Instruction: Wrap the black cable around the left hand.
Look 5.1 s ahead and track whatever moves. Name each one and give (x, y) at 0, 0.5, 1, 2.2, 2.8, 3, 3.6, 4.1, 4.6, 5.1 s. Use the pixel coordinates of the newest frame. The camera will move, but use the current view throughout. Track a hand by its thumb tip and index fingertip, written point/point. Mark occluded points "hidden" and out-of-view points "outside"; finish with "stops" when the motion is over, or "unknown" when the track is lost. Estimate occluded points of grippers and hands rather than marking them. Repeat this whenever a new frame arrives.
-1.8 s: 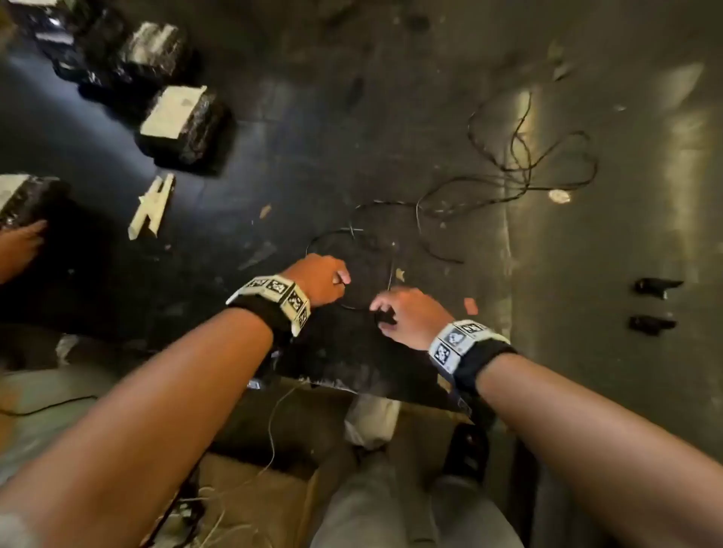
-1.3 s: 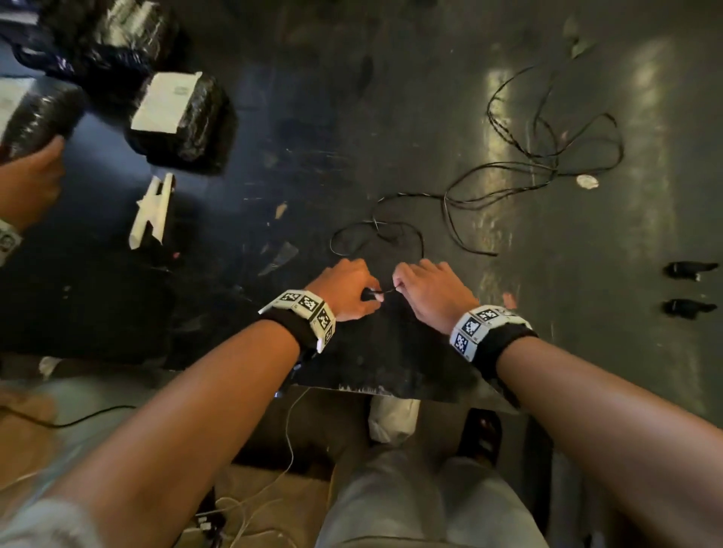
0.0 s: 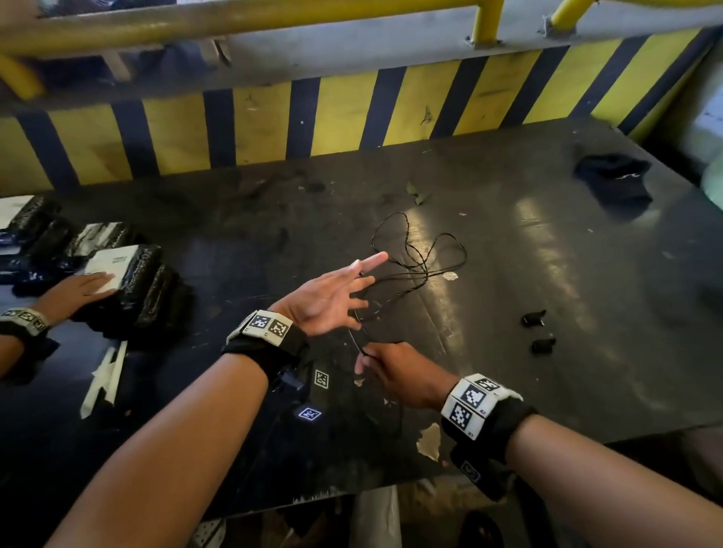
thin black cable: (420, 269) (372, 314) (378, 315) (369, 325) (360, 312) (353, 295) (338, 313) (362, 341) (354, 319) (340, 286)
left hand: (370, 264)/(389, 256) (381, 318)/(399, 315) (384, 302)/(414, 304) (379, 299)/(401, 296) (369, 275)/(403, 276) (360, 251)/(392, 244) (344, 279)/(366, 275) (369, 318)/(397, 317) (356, 285)/(397, 285) (339, 247)/(368, 237)
right hand: (363, 359)/(358, 374) (384, 268)/(386, 267) (380, 266)/(381, 266) (380, 271)/(375, 269) (386, 301)/(374, 301) (376, 314)/(374, 335) (365, 340)/(381, 361) (361, 273)/(362, 268) (379, 297)/(373, 303) (350, 344)/(340, 365)

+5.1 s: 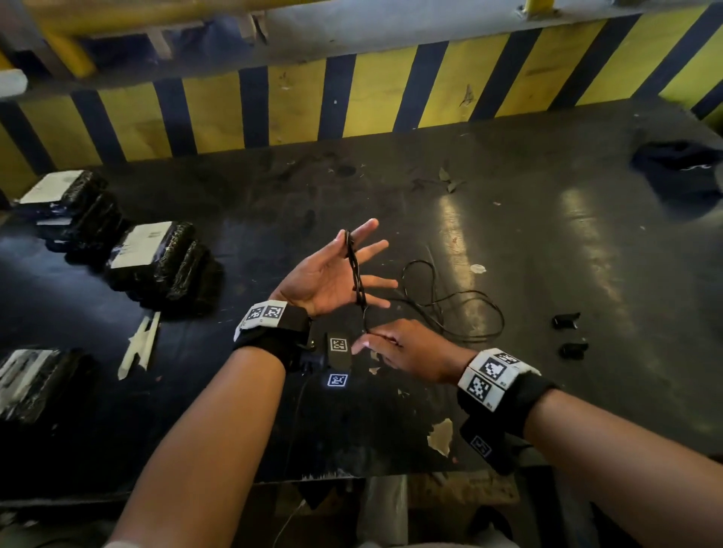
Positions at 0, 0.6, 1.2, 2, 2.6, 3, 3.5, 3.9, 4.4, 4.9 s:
thin black cable: (356, 275) (373, 315) (367, 312) (349, 307) (353, 317) (377, 337) (355, 327) (344, 307) (341, 290) (360, 330)
left hand: (357, 234)/(387, 225) (383, 287)/(408, 288) (371, 286)/(406, 287) (354, 271)/(392, 280) (358, 280)/(381, 279) (388, 306)/(415, 310) (358, 291)/(396, 300) (339, 267)/(384, 274) (336, 255)/(368, 251) (369, 298)/(394, 305)
right hand: (362, 334)/(352, 354) (385, 271)/(382, 268) (376, 256)/(375, 251) (400, 310)/(388, 316) (380, 337)/(386, 350) (382, 284)/(376, 276) (368, 261)/(364, 255) (376, 297)/(365, 305) (348, 350)/(340, 361) (380, 270)/(373, 268)

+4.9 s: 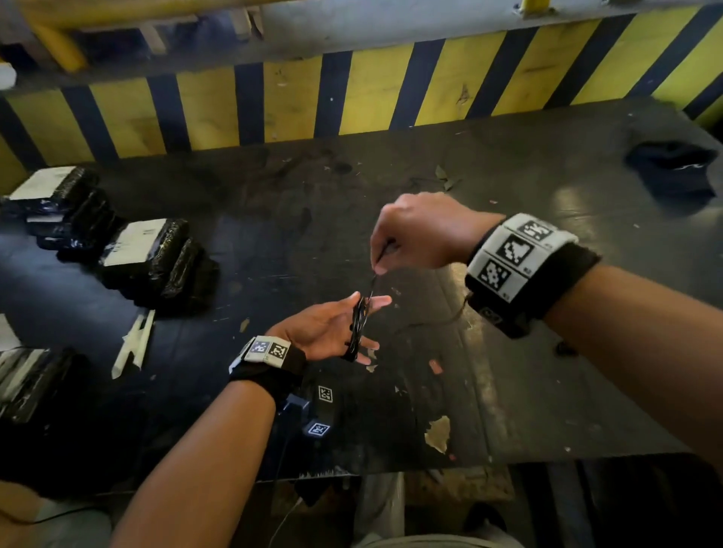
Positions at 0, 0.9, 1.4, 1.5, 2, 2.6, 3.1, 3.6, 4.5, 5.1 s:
thin black cable: (358, 328) (348, 273) (346, 294) (349, 302) (352, 353) (359, 324) (356, 264) (352, 305) (354, 321) (357, 265)
left hand: (367, 295)/(392, 302) (343, 237)/(389, 237) (345, 260)/(375, 257) (348, 271)/(378, 271) (360, 324)/(386, 331) (360, 290)/(402, 296) (353, 229)/(397, 225) (353, 274)/(384, 278) (354, 287)/(392, 298) (354, 229)/(397, 231)
right hand: (378, 267)/(371, 265) (371, 317)/(360, 325) (366, 334)/(361, 346) (371, 323)/(375, 333) (380, 251)/(372, 250) (376, 244)/(375, 242) (362, 326)/(347, 342) (370, 304)/(373, 303) (375, 260)/(373, 259) (360, 350)/(355, 354)

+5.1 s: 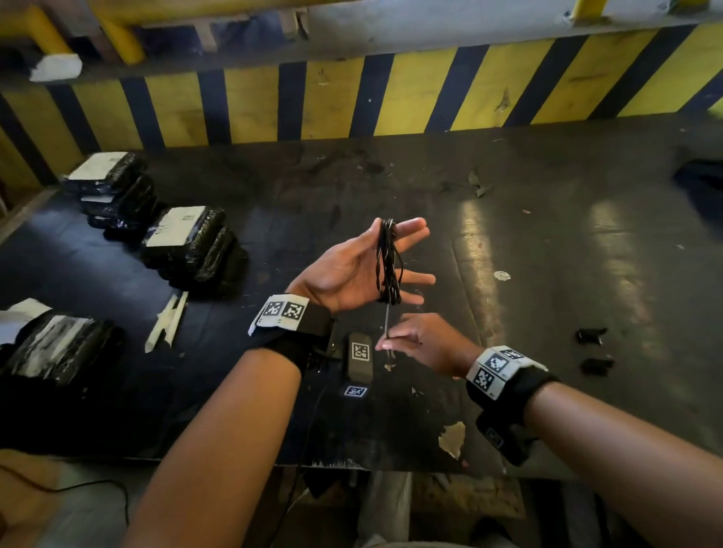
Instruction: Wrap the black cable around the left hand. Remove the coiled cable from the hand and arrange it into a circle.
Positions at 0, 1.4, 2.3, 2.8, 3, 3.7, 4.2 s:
thin black cable: (389, 262) (390, 320) (393, 296) (396, 313) (409, 317) (470, 335) (487, 330)
left hand: (390, 226)/(432, 231) (398, 289)/(433, 302) (385, 265)/(372, 284) (388, 286)/(371, 301) (393, 272)/(386, 307) (468, 303)/(460, 321) (478, 299)/(474, 314)
right hand: (383, 346)/(377, 350) (420, 256)/(407, 259) (418, 287)/(412, 282) (410, 312)/(405, 308) (423, 310)/(424, 313) (477, 317)/(474, 314) (499, 334)/(497, 338)

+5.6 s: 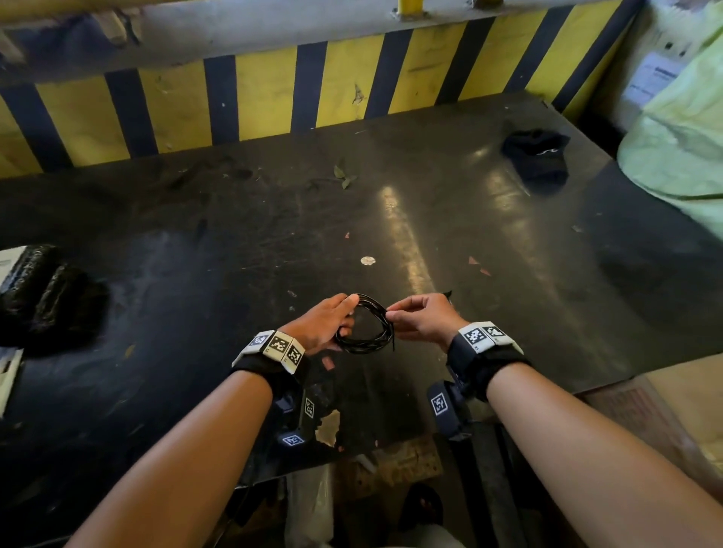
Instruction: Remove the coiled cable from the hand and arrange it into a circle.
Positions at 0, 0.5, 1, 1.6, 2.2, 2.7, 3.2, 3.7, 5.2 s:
thin black cable: (365, 324) (374, 319) (387, 319) (402, 324) (395, 319) (394, 318) (396, 320) (400, 320) (399, 330)
left hand: (356, 296)/(355, 312) (363, 292)/(363, 308) (375, 291)/(376, 308) (389, 298)/(389, 315) (386, 295)/(384, 310) (386, 292)/(392, 309) (391, 297)/(393, 315) (394, 295)/(397, 305) (393, 306)/(394, 318)
right hand: (386, 318)/(389, 315) (390, 312)/(391, 309) (411, 316)/(411, 307) (440, 306)/(432, 299) (422, 305)/(413, 309) (406, 321)/(405, 313) (410, 321)/(406, 316) (414, 317)/(412, 327) (415, 312)/(419, 333)

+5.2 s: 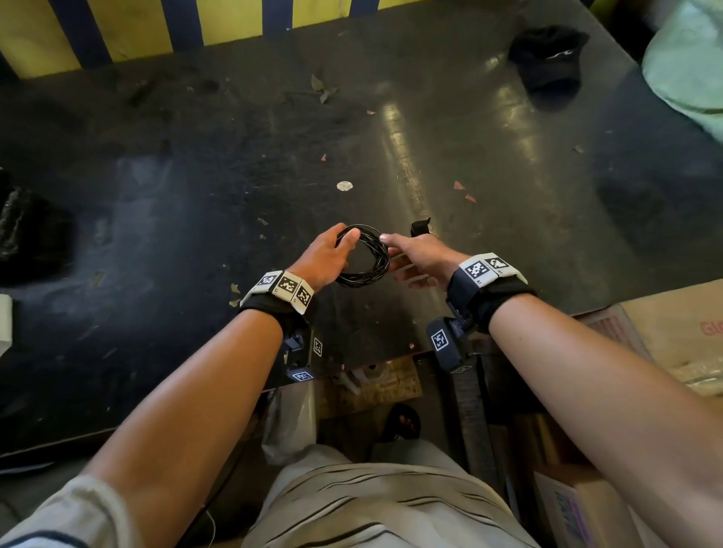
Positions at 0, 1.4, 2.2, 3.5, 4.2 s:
right hand: (379, 235)/(384, 258) (367, 242)/(369, 259) (371, 271)/(377, 270) (364, 269)/(376, 274) (375, 236)/(380, 278)

